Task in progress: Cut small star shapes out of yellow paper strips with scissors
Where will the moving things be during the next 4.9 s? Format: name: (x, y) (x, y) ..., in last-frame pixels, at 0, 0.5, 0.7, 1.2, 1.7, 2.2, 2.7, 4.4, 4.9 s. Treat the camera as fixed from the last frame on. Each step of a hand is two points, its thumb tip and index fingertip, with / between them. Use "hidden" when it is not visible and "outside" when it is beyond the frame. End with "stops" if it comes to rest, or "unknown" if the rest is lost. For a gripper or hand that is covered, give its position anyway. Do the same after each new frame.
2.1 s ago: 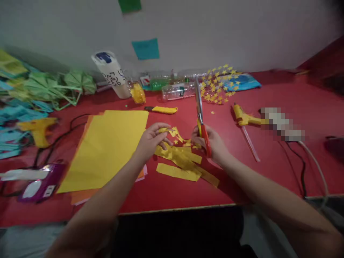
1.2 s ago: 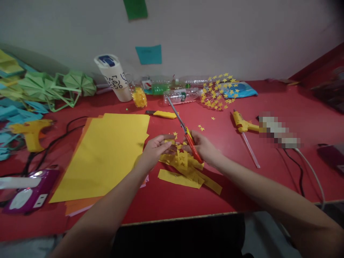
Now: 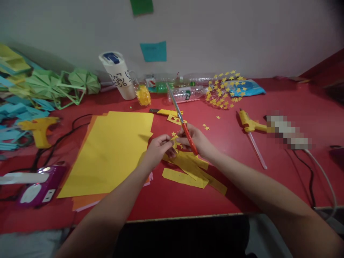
red-handled scissors: (183, 124) (187, 125) (191, 126) (189, 139) (190, 148) stops
small yellow paper piece: (174, 142) (176, 140) (176, 141) (164, 131) (159, 131) (161, 132) (162, 132) (159, 134) (159, 133)
left hand: (178, 142)/(173, 145) (174, 140)/(171, 142) (178, 144)/(174, 147) (165, 134)/(162, 139) (159, 133)/(159, 138) (163, 135)/(163, 136) (165, 135)/(164, 137) (162, 134)/(161, 137) (161, 135)/(159, 139)
right hand: (170, 140)/(182, 133) (172, 143)/(184, 137) (175, 141)/(185, 137) (182, 151)/(193, 149) (184, 163)/(198, 160) (186, 163)/(196, 163) (184, 160)/(194, 163) stops

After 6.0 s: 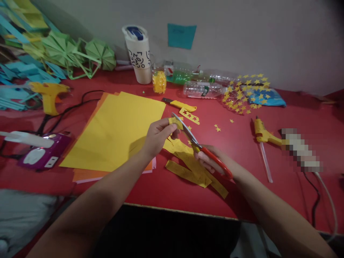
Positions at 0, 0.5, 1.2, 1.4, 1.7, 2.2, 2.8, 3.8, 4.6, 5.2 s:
small yellow paper piece: (175, 123) (176, 123) (175, 122) (173, 122) (172, 121) (170, 114) (169, 114) (168, 116) (170, 120) (170, 120)
left hand: (177, 126)/(178, 133) (177, 125)/(178, 133) (176, 124)/(175, 130) (174, 122)/(171, 129) (173, 120)/(171, 127) (174, 117)/(171, 125) (173, 119)/(167, 127) (171, 120)/(170, 126) (175, 124)/(172, 132) (175, 124)/(173, 131)

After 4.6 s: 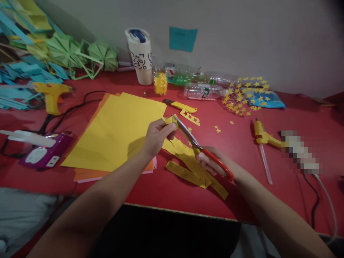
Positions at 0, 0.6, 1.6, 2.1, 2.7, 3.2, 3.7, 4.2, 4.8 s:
small yellow paper piece: (171, 121) (171, 121) (167, 116) (166, 113) (167, 116) stops
left hand: (176, 125)/(173, 133) (176, 125)/(174, 132) (174, 120)/(173, 127) (171, 116)/(169, 122) (172, 120)/(170, 124) stops

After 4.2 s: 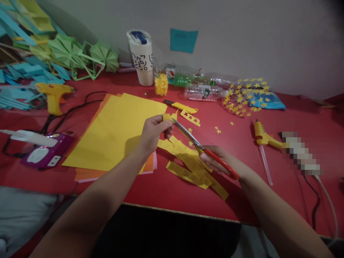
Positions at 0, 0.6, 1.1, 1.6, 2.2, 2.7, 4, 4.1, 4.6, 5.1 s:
left hand: (172, 123)/(170, 127) (171, 122)/(169, 127) (171, 123)/(169, 127) (171, 123)/(170, 127) (172, 122)/(172, 131) (175, 125)/(174, 134) (174, 122)/(172, 130) (174, 122)/(172, 129) (170, 117)/(166, 123) (171, 121)/(168, 125)

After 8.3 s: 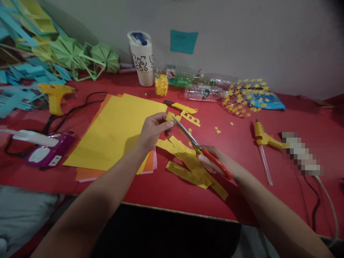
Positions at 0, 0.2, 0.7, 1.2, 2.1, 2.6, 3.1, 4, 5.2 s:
left hand: (176, 124)/(168, 126) (176, 124)/(169, 126) (177, 124)/(170, 126) (177, 124)/(170, 126) (170, 119)/(165, 121) (172, 121)/(168, 124) (171, 122)/(168, 124) (174, 121)/(170, 125) (171, 122)/(167, 125)

